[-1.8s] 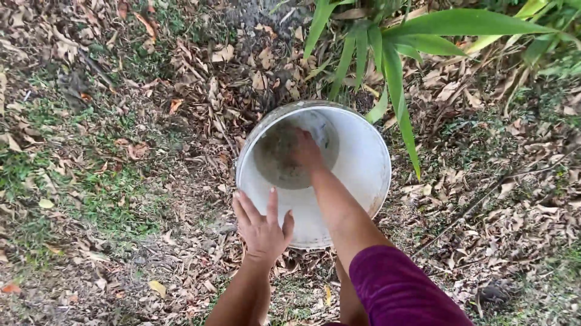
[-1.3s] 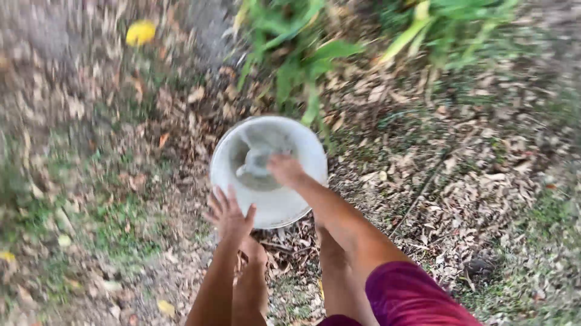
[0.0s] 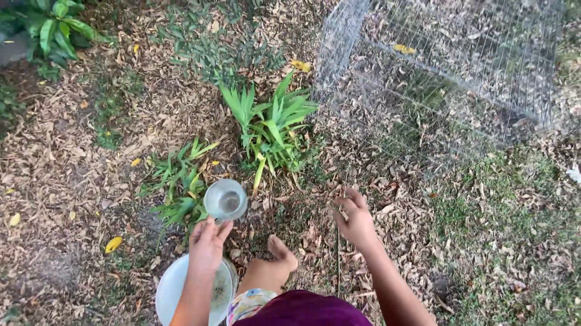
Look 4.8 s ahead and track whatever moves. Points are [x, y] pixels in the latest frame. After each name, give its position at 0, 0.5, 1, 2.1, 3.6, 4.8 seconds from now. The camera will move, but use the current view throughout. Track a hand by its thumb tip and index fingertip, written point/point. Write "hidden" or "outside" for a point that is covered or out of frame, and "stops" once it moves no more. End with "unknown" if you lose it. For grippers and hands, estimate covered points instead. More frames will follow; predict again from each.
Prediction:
clear glass mug: [225, 200] [188, 171] [210, 91] [263, 9] [266, 9] [240, 11]
left hand: [210, 222]/[212, 224] [175, 193]/[176, 197] [193, 111]/[193, 113] [253, 17]/[253, 28] [255, 18]/[257, 24] [230, 24]/[231, 29]
right hand: [335, 214]/[339, 201] [306, 144]/[307, 137] [282, 65]/[278, 72] outside/[253, 11] [258, 12]/[253, 20] outside

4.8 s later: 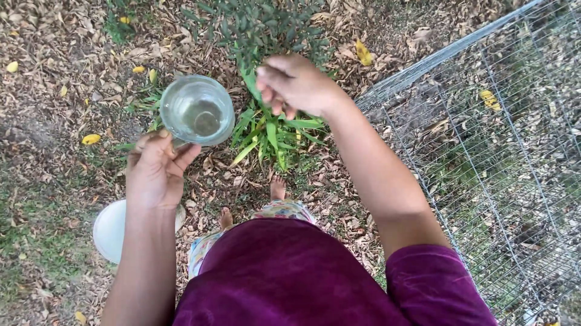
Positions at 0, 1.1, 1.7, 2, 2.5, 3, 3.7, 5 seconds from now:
clear glass mug: [197, 111] [218, 121] [244, 122] [238, 120] [220, 123] [235, 123] [213, 117] [222, 125]
left hand: [165, 134]/[163, 143] [185, 135]/[184, 145] [224, 135]/[220, 143] [218, 135]/[208, 146] [185, 140]/[182, 156] [204, 137]/[205, 146] [179, 131]/[181, 145] [191, 143]/[189, 153]
right hand: [261, 72]/[261, 90] [279, 32]/[269, 50] [271, 91]/[261, 103] [258, 94]/[253, 112] outside/[239, 15] [257, 81]/[251, 95] [258, 51]/[261, 74] [249, 86]/[243, 96]

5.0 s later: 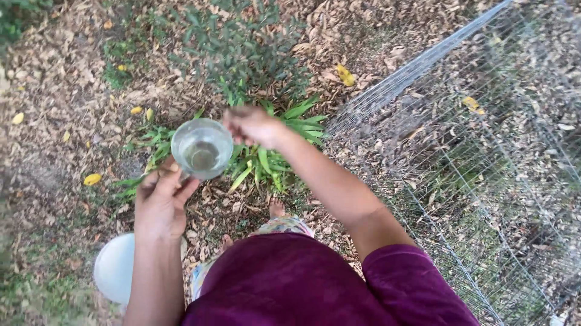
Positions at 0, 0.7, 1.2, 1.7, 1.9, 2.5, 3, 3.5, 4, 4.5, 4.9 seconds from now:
clear glass mug: [202, 149] [208, 145] [168, 149] [190, 151] [215, 153] [207, 149] [221, 152] [196, 152] [161, 160] [197, 157] [214, 158]
left hand: [173, 168]/[172, 178] [200, 162]/[190, 174] [140, 172]/[147, 181] [167, 171]/[168, 179] [199, 167]/[199, 175] [185, 165]/[183, 177] [201, 168]/[196, 178] [187, 170]/[179, 178] [134, 183]/[140, 199] [176, 176]/[177, 184] [206, 175]/[196, 181]
right hand: [227, 112]/[222, 122] [228, 128]/[214, 127] [180, 55]/[185, 78] [274, 45]/[268, 61] [262, 110]/[259, 124] [250, 128]/[253, 140] [305, 63]/[298, 76] [226, 128]/[218, 137] [173, 33]/[164, 40] [265, 76]/[258, 93] [237, 142]/[230, 151]

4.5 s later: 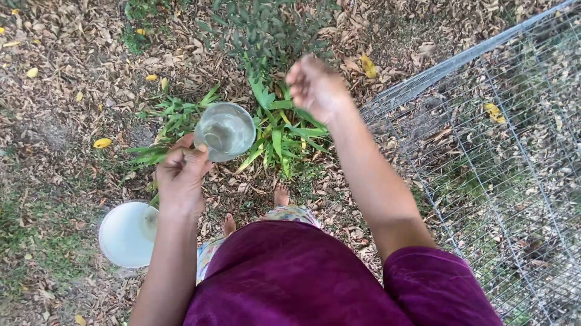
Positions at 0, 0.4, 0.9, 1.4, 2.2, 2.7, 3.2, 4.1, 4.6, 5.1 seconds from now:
clear glass mug: [224, 132] [241, 135] [237, 128] [254, 137] [222, 132] [245, 134] [207, 129] [243, 137] [238, 130] [296, 113]
left hand: [202, 149]/[202, 157] [231, 152]/[221, 156] [210, 144]/[209, 152] [248, 151]/[235, 154] [198, 150]/[197, 159] [238, 149]/[226, 155] [185, 148]/[186, 160] [241, 154]/[228, 153] [210, 146]/[211, 155] [256, 112]/[271, 112]
right hand: [304, 55]/[294, 72] [261, 122]/[253, 130] [316, 73]/[311, 85] [296, 111]/[292, 123] [314, 62]/[303, 75] [282, 108]/[278, 120] [235, 88]/[233, 104] [264, 123]/[255, 128] [302, 98]/[296, 100] [298, 159]/[305, 76]

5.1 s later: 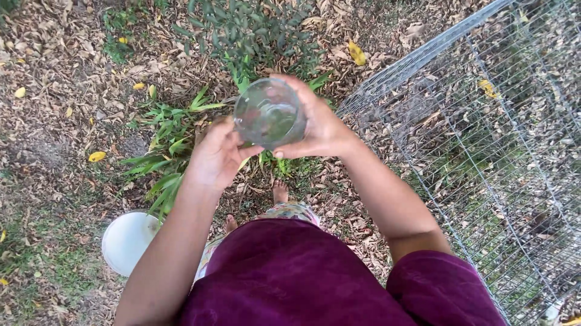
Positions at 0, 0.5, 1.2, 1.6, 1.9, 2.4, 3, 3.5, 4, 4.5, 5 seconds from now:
clear glass mug: [270, 114] [292, 106] [351, 61] [324, 94] [293, 106] [353, 75] [326, 104] [360, 83] [376, 104] [299, 117] [341, 89]
left hand: [230, 117]/[246, 114] [262, 95]/[272, 87] [254, 32]/[272, 40] [235, 65]/[252, 71] [277, 88]/[296, 79] [259, 23]/[285, 33] [288, 81]/[300, 85] [295, 63]/[302, 81] [282, 51]/[305, 58] [280, 98]/[294, 95] [257, 53]/[270, 69]
right hand: [276, 161]/[273, 75] [302, 136]/[285, 67] [334, 104]/[381, 29] [316, 128]/[345, 53] [300, 132]/[288, 73] [336, 112]/[384, 44] [324, 136]/[332, 69] [346, 123]/[386, 52] [357, 135]/[409, 73] [299, 134]/[288, 94] [328, 126]/[369, 55]

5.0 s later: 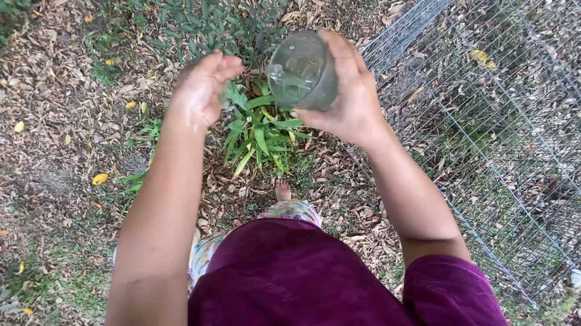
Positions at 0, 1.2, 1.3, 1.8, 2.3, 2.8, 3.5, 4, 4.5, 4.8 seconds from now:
clear glass mug: [303, 72] [290, 89] [298, 87] [304, 117] [261, 126] [225, 113] [71, 189] [122, 323] [134, 276] [147, 256]
left hand: [221, 50]/[236, 64] [244, 72]/[259, 85] [236, 63]/[253, 76] [238, 105]/[270, 90] [258, 143]/[232, 144] [252, 145]/[229, 140] [46, 216]/[63, 208] outside/[124, 325] [134, 283]/[147, 280] [147, 264]/[157, 264]
right hand: [298, 112]/[322, 32] [296, 123]/[295, 52] [300, 121]/[310, 49] [293, 156]/[318, 87] [322, 118]/[292, 102] [242, 99]/[223, 95] [248, 67]/[244, 68] [255, 110]/[255, 117] [199, 176]/[205, 175] [215, 188]/[220, 184]

